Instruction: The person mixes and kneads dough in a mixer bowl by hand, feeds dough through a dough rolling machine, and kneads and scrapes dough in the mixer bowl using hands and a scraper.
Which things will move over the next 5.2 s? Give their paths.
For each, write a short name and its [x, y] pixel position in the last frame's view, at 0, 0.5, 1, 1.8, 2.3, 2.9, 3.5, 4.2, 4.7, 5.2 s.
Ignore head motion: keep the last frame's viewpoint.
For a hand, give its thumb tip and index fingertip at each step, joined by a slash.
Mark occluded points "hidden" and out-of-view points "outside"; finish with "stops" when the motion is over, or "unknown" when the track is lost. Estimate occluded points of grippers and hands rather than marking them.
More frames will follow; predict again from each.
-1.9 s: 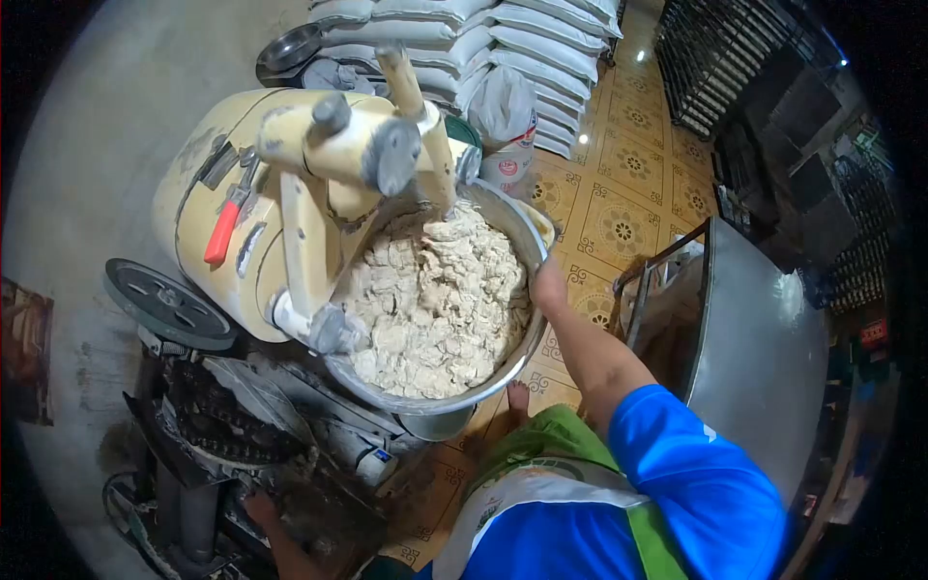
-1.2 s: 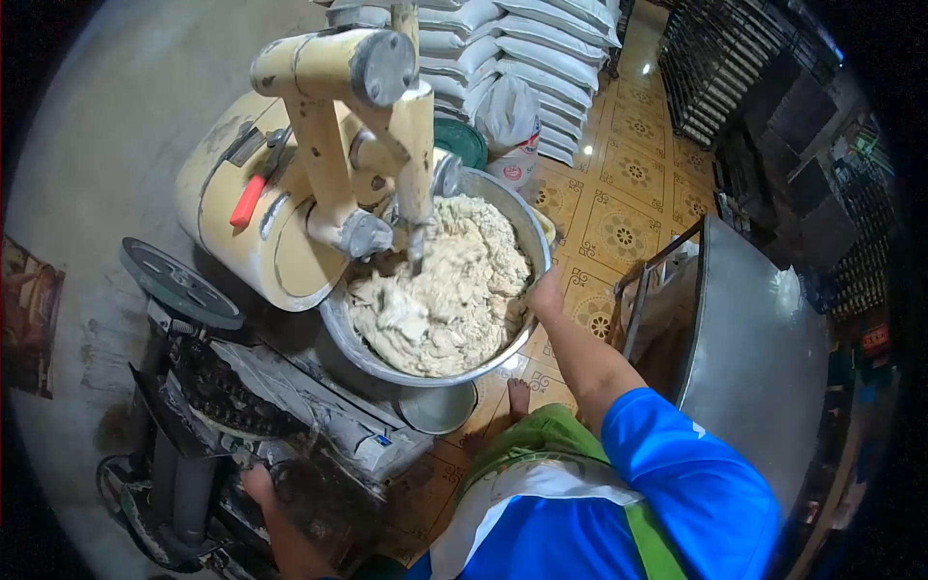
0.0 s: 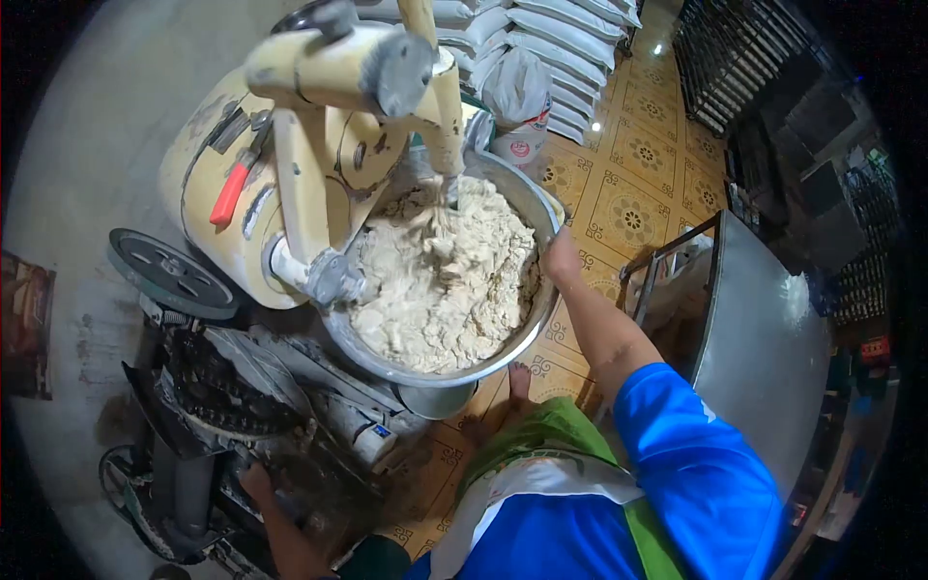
right hand: [549, 243]/[558, 238] [546, 287]/[558, 274] [554, 255]/[560, 246] [555, 276]/[562, 262] [547, 277]/[559, 264] [556, 247]/[559, 244] [543, 295]/[556, 282] [550, 248]/[558, 236] [550, 272]/[561, 260] [548, 287]/[559, 277]

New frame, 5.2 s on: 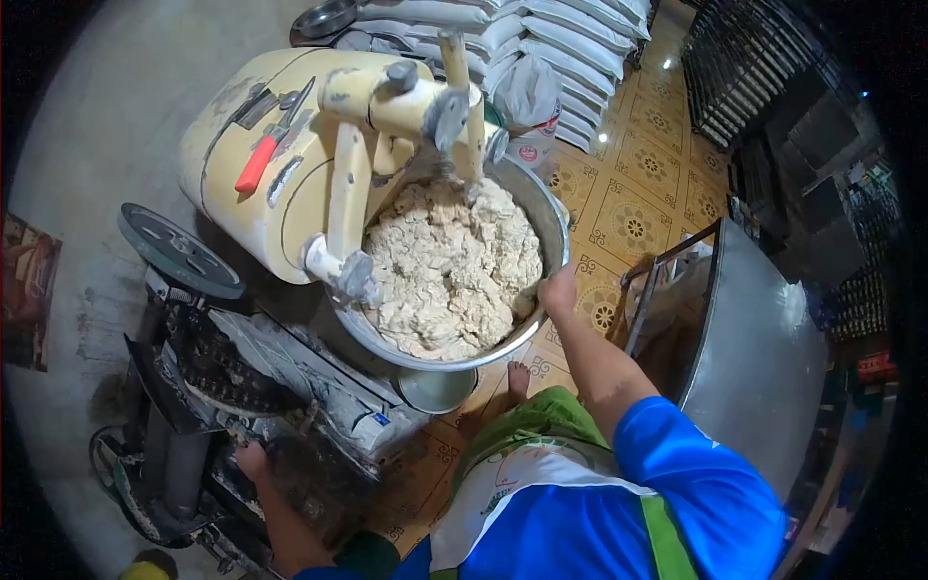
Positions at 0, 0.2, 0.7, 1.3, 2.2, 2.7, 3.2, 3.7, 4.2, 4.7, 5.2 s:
right hand: [553, 279]/[564, 270] [554, 261]/[565, 252] [553, 264]/[565, 242] [493, 327]/[481, 293] [504, 302]/[490, 275] [491, 325]/[484, 314] [481, 323]/[465, 293] [483, 317]/[482, 297] [481, 315]/[478, 303] [534, 366]/[527, 349] unknown

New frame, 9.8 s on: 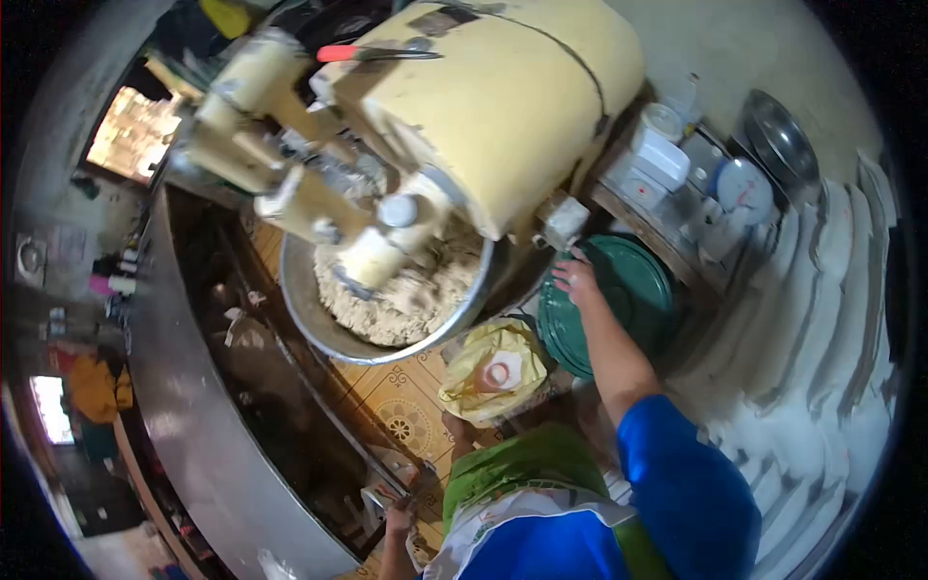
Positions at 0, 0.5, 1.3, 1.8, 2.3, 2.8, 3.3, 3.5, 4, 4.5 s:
large mass of dough: [396, 287] [396, 287] [396, 287] [373, 257] [366, 238] [366, 238] [366, 238] [366, 238] [366, 238] [383, 257]
left hand: [412, 501]/[412, 501] [407, 502]/[408, 497] [345, 480]/[346, 476] [251, 434]/[252, 426] [245, 359]/[248, 356] [233, 286]/[236, 286] [221, 268]/[226, 269] [227, 270]/[231, 273] [257, 220]/[266, 217] [388, 228]/[411, 215]
right hand: [561, 261]/[568, 248] [562, 257]/[565, 248] [398, 363]/[397, 360] [327, 323]/[330, 315] [247, 239]/[251, 236] [314, 204]/[316, 206] [354, 223]/[355, 227] [333, 208]/[336, 216] [258, 229]/[266, 228] [426, 281]/[439, 285]

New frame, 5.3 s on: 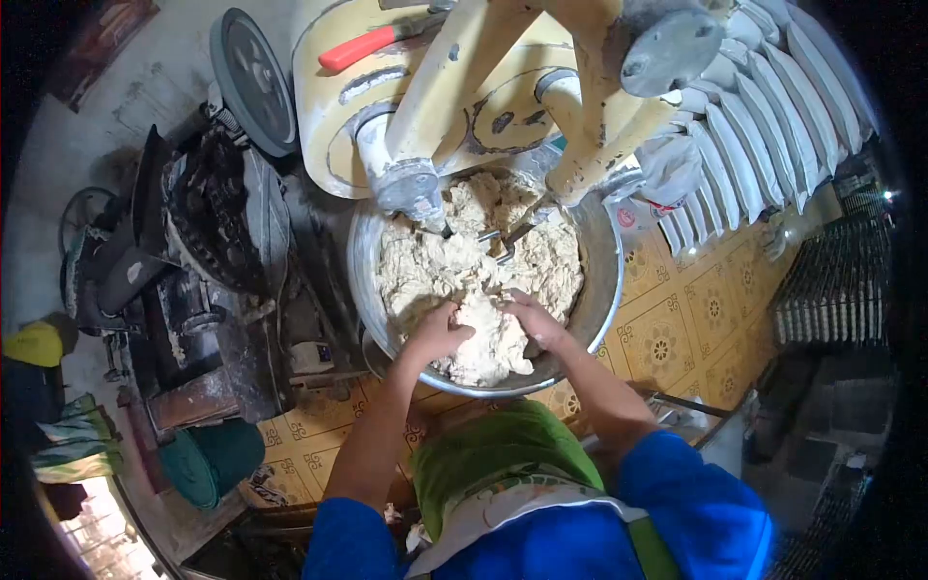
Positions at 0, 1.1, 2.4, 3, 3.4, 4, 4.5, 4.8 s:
large mass of dough: [478, 275] [473, 264] [448, 262] stops
torn-off lump of dough: [487, 339] [493, 342] [557, 294] [649, 272] [598, 302] [601, 315] [540, 290] [541, 298]
left hand: [473, 324]/[457, 303] [480, 351]/[455, 317] [571, 321]/[545, 269] [657, 338]/[649, 216] [479, 311]/[475, 307] [506, 319]/[517, 282] [573, 352]/[588, 338] [577, 420]/[583, 365]
right hand: [504, 306]/[497, 299] [503, 332]/[488, 310] [559, 288]/[536, 275] [653, 246]/[602, 229] [625, 278]/[586, 260] [620, 320]/[597, 301] [562, 312]/[544, 290] [573, 289]/[548, 273]

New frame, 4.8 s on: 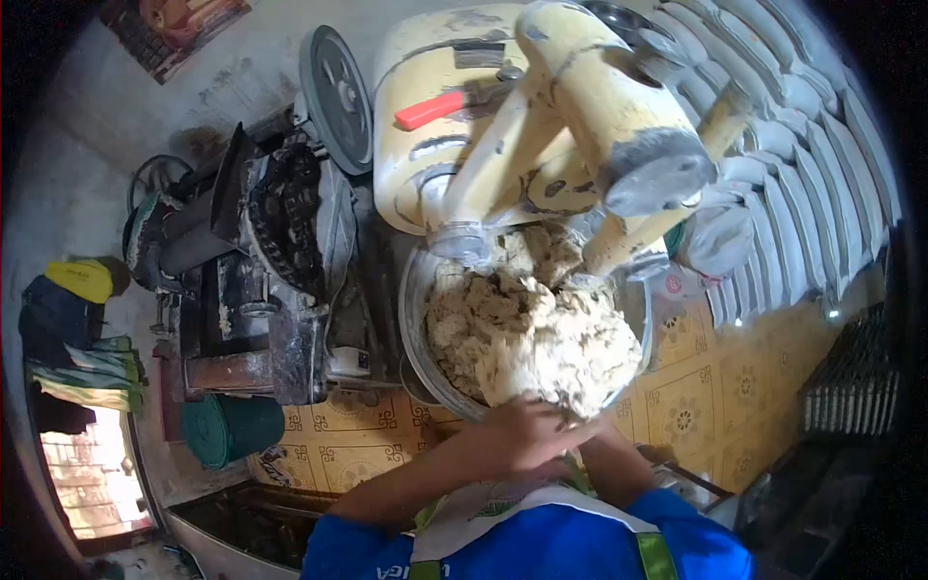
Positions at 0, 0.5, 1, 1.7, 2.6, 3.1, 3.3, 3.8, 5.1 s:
large mass of dough: [486, 307] [486, 307] [486, 307] [486, 307] [513, 320] [522, 323] [522, 323] [519, 323] [500, 329]
torn-off lump of dough: [563, 354] [478, 390] [175, 158] [195, 216] [195, 216] hidden hidden hidden hidden
red-handled knife: [461, 99] [461, 99] [461, 99] [461, 99] [461, 99] [461, 99] [461, 99] [383, 287] [455, 328]
left hand: [557, 466]/[574, 421] [408, 449]/[351, 368] [88, 267]/[50, 258] [326, 393]/[318, 374] [482, 347]/[482, 313] [463, 284]/[462, 289] [445, 114]/[432, 108] [391, 276]/[389, 281] [476, 349]/[463, 329]
right hand: [594, 351]/[575, 332] [469, 350]/[437, 337] [144, 194]/[135, 194] [368, 398]/[365, 385] [564, 368]/[560, 350] [670, 255]/[669, 258] [624, 303]/[623, 305] [573, 376]/[563, 362] [463, 313]/[463, 311]

